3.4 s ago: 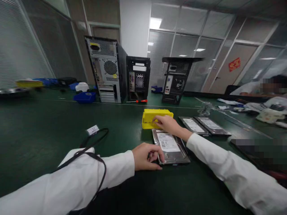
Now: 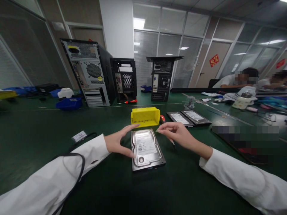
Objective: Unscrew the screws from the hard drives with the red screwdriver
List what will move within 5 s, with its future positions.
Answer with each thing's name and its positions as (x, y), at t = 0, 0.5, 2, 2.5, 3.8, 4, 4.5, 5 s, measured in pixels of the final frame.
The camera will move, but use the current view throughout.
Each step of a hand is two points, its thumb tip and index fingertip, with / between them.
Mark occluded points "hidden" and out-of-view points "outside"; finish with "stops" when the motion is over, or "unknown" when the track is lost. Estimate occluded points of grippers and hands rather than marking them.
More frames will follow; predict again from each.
small screw: (157, 131) (157, 140) stops
left hand: (136, 149)/(140, 125) (158, 139)/(160, 138) (156, 145)/(160, 143) stops
right hand: (159, 133)/(157, 133) (162, 143)/(158, 142) (163, 145)/(157, 143) (164, 145)/(156, 143) (164, 145)/(157, 143) (164, 143)/(157, 140) (164, 145)/(156, 142) (165, 146)/(157, 144)

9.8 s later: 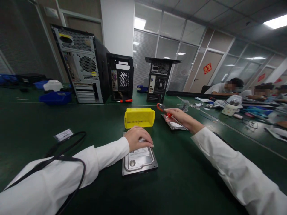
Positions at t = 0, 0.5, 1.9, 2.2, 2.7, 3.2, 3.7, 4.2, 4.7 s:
red and black screwdriver: (167, 113) (163, 106) (180, 119) (180, 120) (180, 121) (180, 123) (154, 140) (158, 138) (165, 138)
left hand: (154, 147)/(153, 146) (154, 147)/(153, 144) (161, 149)/(156, 143) (160, 148)/(155, 144) (160, 148)/(153, 143) (158, 140)/(153, 139) (145, 127)/(144, 128) (145, 131)/(145, 131) (150, 136)/(149, 135)
right hand: (164, 111)/(162, 112) (159, 109)/(159, 101) (176, 122)/(177, 115) (177, 124)/(177, 117) (177, 125)/(177, 118) (176, 129)/(176, 121) (154, 147)/(153, 145) (157, 148)/(158, 146) (160, 146)/(161, 146)

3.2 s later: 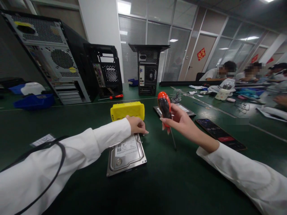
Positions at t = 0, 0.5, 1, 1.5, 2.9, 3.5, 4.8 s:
red and black screwdriver: (166, 114) (143, 134) (148, 132) (153, 131) (146, 145) stops
silver hard drive: (126, 153) (126, 149) (126, 149) (125, 150) (123, 148) stops
left hand: (147, 134)/(143, 134) (132, 123)/(132, 124) (131, 127)/(132, 127) (135, 132)/(135, 131) (133, 146)/(134, 145) (134, 147)/(135, 145) (135, 148)/(136, 146)
right hand: (162, 121)/(162, 112) (142, 142)/(142, 140) (145, 143)/(147, 141) (147, 141)/(149, 140) (142, 169)/(143, 164) (141, 163)/(144, 164) (139, 164)/(144, 161)

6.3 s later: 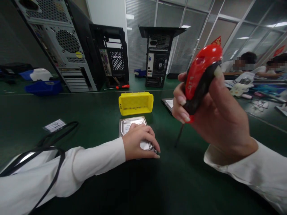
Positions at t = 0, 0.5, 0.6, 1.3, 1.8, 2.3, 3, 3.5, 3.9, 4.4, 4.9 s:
red and black screwdriver: (197, 88) (182, 94) (186, 90) (182, 93) (177, 93) (176, 95) (175, 94) (176, 94) (171, 94) (174, 94) (178, 92)
right hand: (204, 74)/(180, 80) (197, 67)/(172, 84) (203, 64)/(174, 82) (198, 69)/(173, 82) (199, 70)/(161, 67) (196, 74)/(166, 70) (192, 73)/(164, 70) (176, 85)/(168, 71) (192, 56)/(153, 60) (188, 64)/(174, 72) (205, 48)/(166, 56)

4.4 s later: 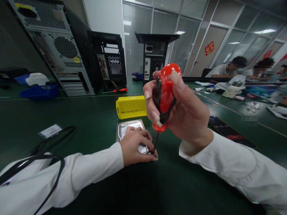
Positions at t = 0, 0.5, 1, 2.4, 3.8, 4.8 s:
red and black screwdriver: (165, 102) (167, 100) (173, 102) (169, 101) (165, 103) (165, 102)
right hand: (174, 76)/(164, 82) (188, 62)/(155, 70) (185, 67)/(165, 75) (189, 60)/(161, 62) (176, 63)/(160, 75) (170, 70)/(156, 74)

